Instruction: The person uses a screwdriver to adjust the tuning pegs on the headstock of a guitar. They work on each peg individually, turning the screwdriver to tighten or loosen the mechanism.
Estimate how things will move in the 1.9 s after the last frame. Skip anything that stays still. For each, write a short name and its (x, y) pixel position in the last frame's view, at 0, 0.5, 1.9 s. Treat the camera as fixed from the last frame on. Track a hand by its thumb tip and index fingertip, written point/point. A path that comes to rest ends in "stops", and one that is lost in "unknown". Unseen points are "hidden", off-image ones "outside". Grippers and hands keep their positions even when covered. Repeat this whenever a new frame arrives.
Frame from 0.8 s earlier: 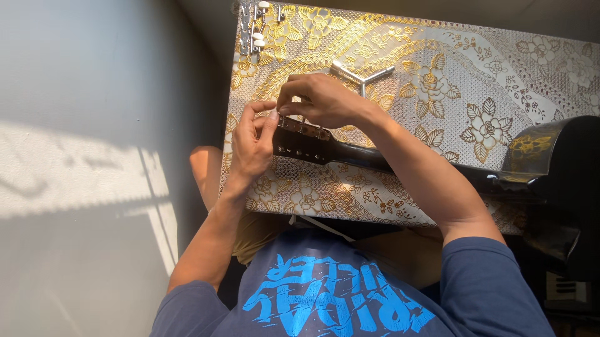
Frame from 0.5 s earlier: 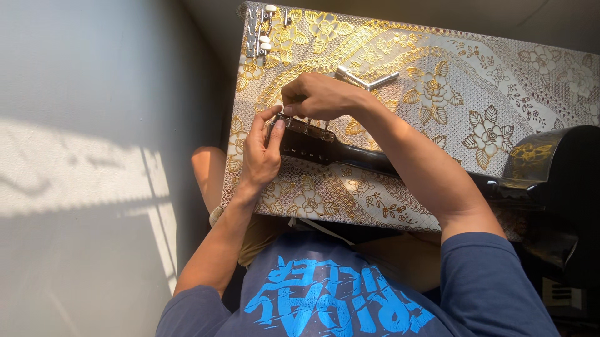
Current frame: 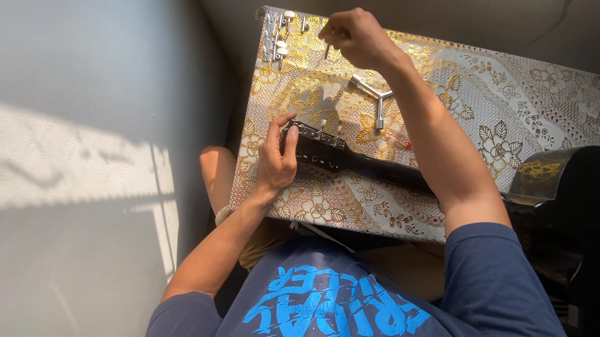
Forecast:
metal tuning peg with white knob: (328, 48) (322, 30) (329, 11)
screwdriver: (397, 140) hidden (341, 106)
left hand: (295, 130)/(296, 116) (294, 130)/(296, 116) (309, 134)/(298, 112)
right hand: (324, 43)/(320, 43) (314, 21)/(310, 19) (348, 94)/(348, 89)

